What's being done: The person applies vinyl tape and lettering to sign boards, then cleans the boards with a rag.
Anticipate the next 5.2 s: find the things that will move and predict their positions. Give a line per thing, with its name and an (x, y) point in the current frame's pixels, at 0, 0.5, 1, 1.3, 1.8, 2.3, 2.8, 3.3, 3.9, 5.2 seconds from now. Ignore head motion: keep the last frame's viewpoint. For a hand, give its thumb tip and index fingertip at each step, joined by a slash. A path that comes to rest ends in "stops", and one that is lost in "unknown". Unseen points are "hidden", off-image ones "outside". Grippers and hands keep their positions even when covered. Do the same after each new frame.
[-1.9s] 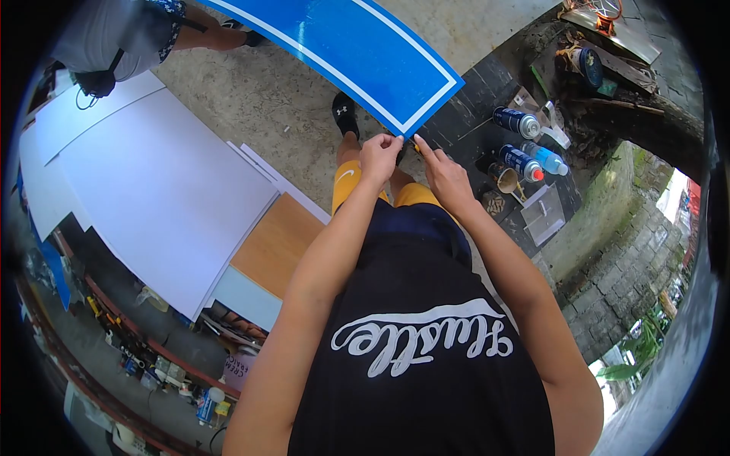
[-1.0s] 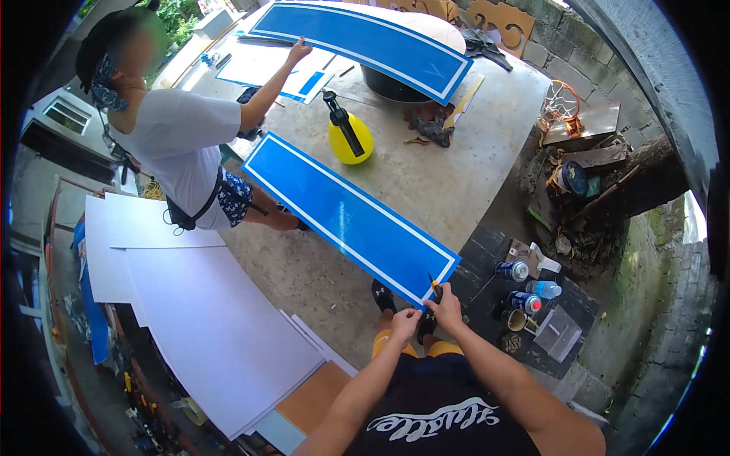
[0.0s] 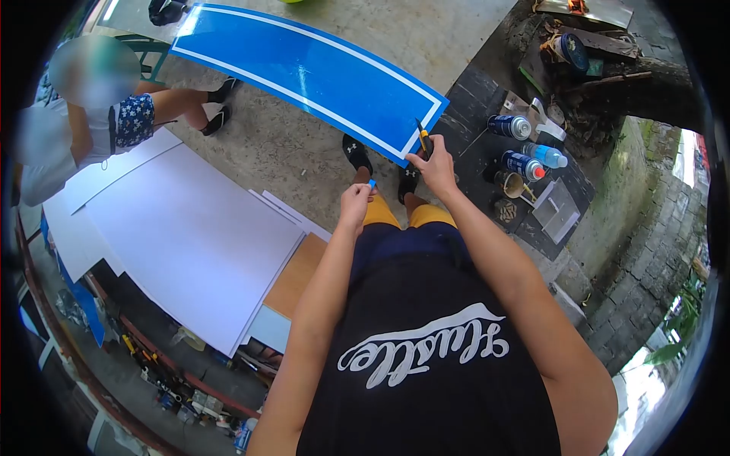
yellow utility knife: (424, 139) (461, 162) (468, 153) (448, 78) (436, 35) (445, 49) stops
small blue vinyl scrap: (372, 182) (389, 185) (410, 189) (316, 213) (283, 257) (190, 192) (166, 150) (161, 28) outside outside
left hand: (369, 183)/(373, 187) (405, 184)/(402, 178) (393, 192)/(389, 188) (313, 210)/(311, 213) (294, 254)/(295, 258) (216, 191)/(218, 194) (192, 158)/(195, 163) (167, 18)/(168, 22) outside (181, 141)/(183, 146)
right hand: (410, 155)/(428, 141) (450, 171)/(463, 166) (467, 164)/(476, 153) (455, 92)/(462, 75) (442, 51)/(447, 39) (321, 113)/(321, 104) (330, 41)/(334, 38) (274, 68)/(281, 63) (214, 104)/(224, 105) outside

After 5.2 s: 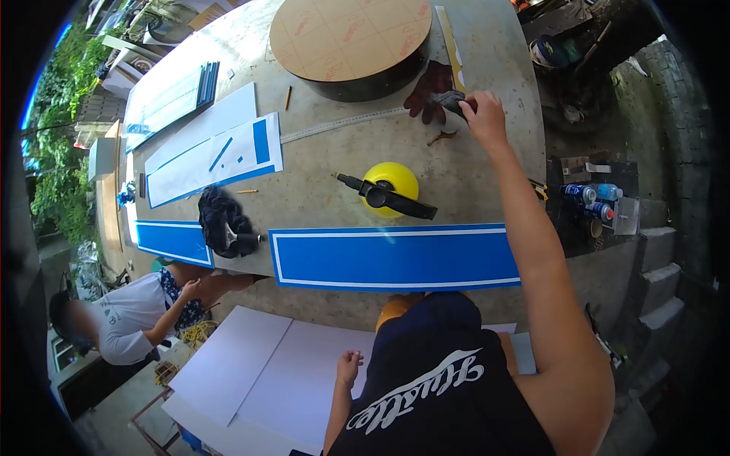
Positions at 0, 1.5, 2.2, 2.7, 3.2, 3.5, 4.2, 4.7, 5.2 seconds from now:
dark gray sandpaper piece: (456, 104) (549, 232) (540, 278) (542, 246) (550, 215) (541, 237) (557, 280) (503, 188) (478, 176)
left hand: (357, 352)/(359, 354) (488, 300)/(489, 276) (488, 296)/(485, 273) (504, 299)/(507, 275) (505, 299)/(505, 275) (506, 299)/(505, 276) (489, 304)/(487, 295) (431, 347)/(429, 346) (375, 342)/(376, 341)
right hand: (462, 104)/(469, 102) (554, 245)/(554, 239) (544, 288)/(544, 284) (550, 253)/(550, 251) (559, 219)/(558, 214) (549, 248)/(549, 245) (561, 283)/(562, 276) (520, 204)/(520, 189) (453, 318)/(450, 309)

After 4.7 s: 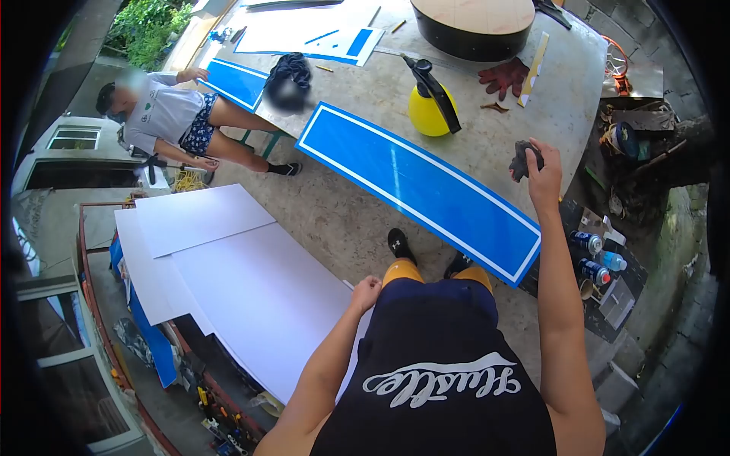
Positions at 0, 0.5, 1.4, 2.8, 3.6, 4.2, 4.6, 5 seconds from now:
blue sign board with white border: (417, 186) (417, 186) (417, 179) (420, 195) (400, 183) (319, 215) (255, 203) (254, 190)
dark gray sandpaper piece: (524, 160) (510, 148) stops
left hand: (380, 283)/(378, 283) (336, 249)/(336, 250) (314, 198)/(317, 202) (281, 143)/(289, 142) (229, 122)/(246, 111) (215, 171)/(227, 172) (157, 227)/(164, 220) (161, 218)/(158, 214)
right hand: (530, 151)/(535, 141) (421, 246)/(424, 235) (385, 198)/(388, 203) (411, 214)/(409, 209) (381, 228)/(397, 223) (292, 298)/(296, 288) (281, 253)/(275, 254) (249, 204)/(251, 212)

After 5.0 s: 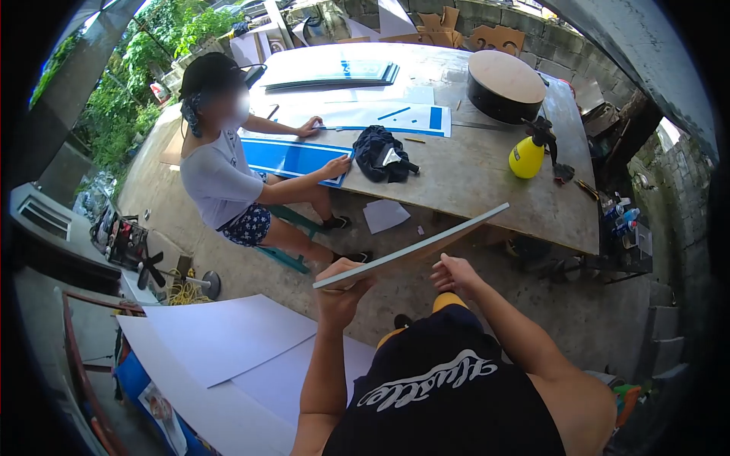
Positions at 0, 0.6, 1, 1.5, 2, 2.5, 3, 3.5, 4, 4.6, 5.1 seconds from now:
blue sign board with white border: (405, 255) (305, 233) (298, 225) (288, 210) (265, 224) (249, 197) (242, 280) (182, 229) (192, 322) (227, 277) (268, 269)
black-handled squeegee: (400, 161) (394, 158) (406, 153) (446, 152) stops
dark navy rag: (381, 154) (381, 154) (381, 154) (381, 154) (364, 146) (267, 228) (256, 245) (224, 254) (215, 254) (347, 286) (380, 265)
left hand: (374, 278)/(369, 272) (294, 254)/(291, 253) (287, 244)/(283, 246) (282, 226)/(279, 230) (268, 241)/(270, 244) (286, 272)/(262, 268) (274, 299)/(266, 294) (260, 311)/(225, 308) (259, 307)/(249, 303) (143, 331)/(138, 321) (164, 386)/(135, 334)
right hand: (442, 256)/(436, 269) (401, 169)/(401, 154) (416, 160)/(412, 148) (406, 148)/(406, 127) (366, 130)/(365, 124) (252, 274)/(217, 247) (220, 201)/(225, 181) (207, 313)/(173, 271) (180, 270)/(153, 225) (324, 283)/(322, 257) (353, 308)/(355, 260)

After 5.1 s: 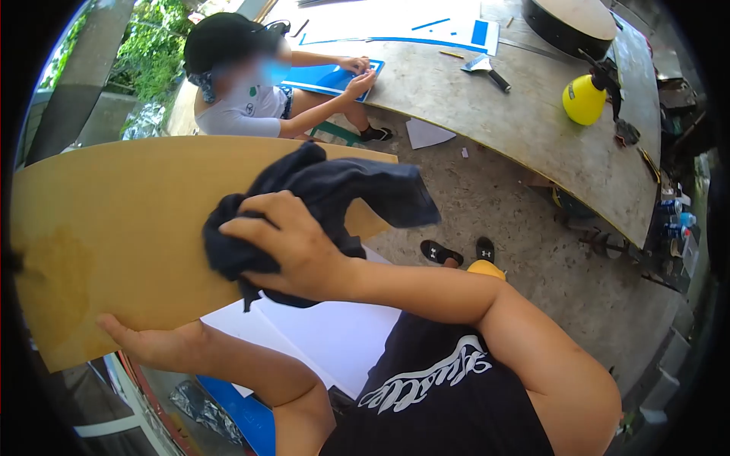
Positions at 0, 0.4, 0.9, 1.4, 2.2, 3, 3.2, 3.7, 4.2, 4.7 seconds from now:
blue sign board with white border: (188, 222) (258, 231) (270, 235) (191, 224) (293, 193) (266, 212) (297, 210) (281, 193) (251, 156) (237, 82)
dark navy rag: (306, 217) (456, 179) (465, 225) (441, 245) (289, 323) (332, 307) (383, 308) (306, 191) (305, 75) (181, 146)
right hand: (253, 266)/(231, 226) (446, 152)/(457, 140) (465, 185)/(477, 182) (427, 211)/(435, 196) (300, 305)/(252, 299) (308, 327)/(303, 214) (321, 253)/(319, 198) (276, 165)/(267, 134) (297, 16)/(334, 2) (187, 180)/(145, 167)

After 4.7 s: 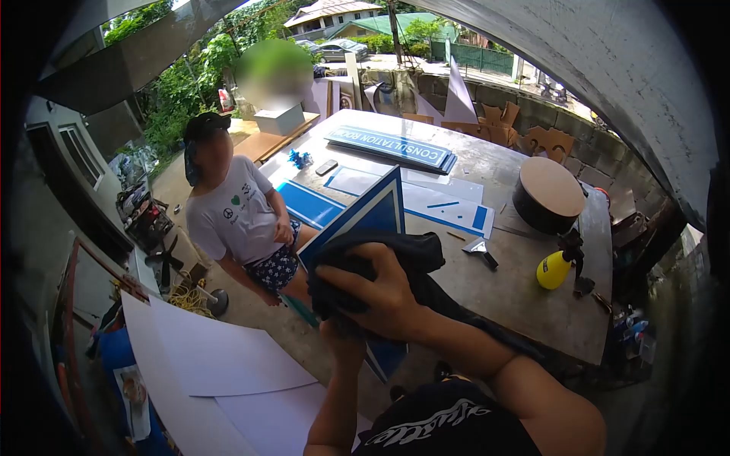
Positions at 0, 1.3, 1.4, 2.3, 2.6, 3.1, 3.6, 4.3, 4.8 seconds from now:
blue sign board with white border: (367, 228) (324, 236) (313, 240) (297, 242) (304, 249) (311, 280) (285, 312) (351, 242) (376, 242)
dark navy rag: (376, 274) (374, 276) (364, 284) (386, 303) (395, 321) (470, 330) (495, 281) (430, 285) (460, 270)
left hand: (349, 312)/(349, 299) (320, 294)/(321, 278) (311, 298)/(313, 279) (271, 295)/(262, 281) (258, 277)/(249, 266) (233, 294)/(215, 281) (266, 344)/(257, 334) (325, 291)/(309, 271) (387, 324)/(354, 288)
right hand: (339, 299)/(324, 270) (342, 298)/(347, 263) (332, 311)/(331, 279) (376, 294)/(386, 271) (391, 319)/(397, 297) (474, 315)/(481, 304) (504, 266)/(508, 262) (422, 288)/(430, 261) (450, 277)/(446, 255)

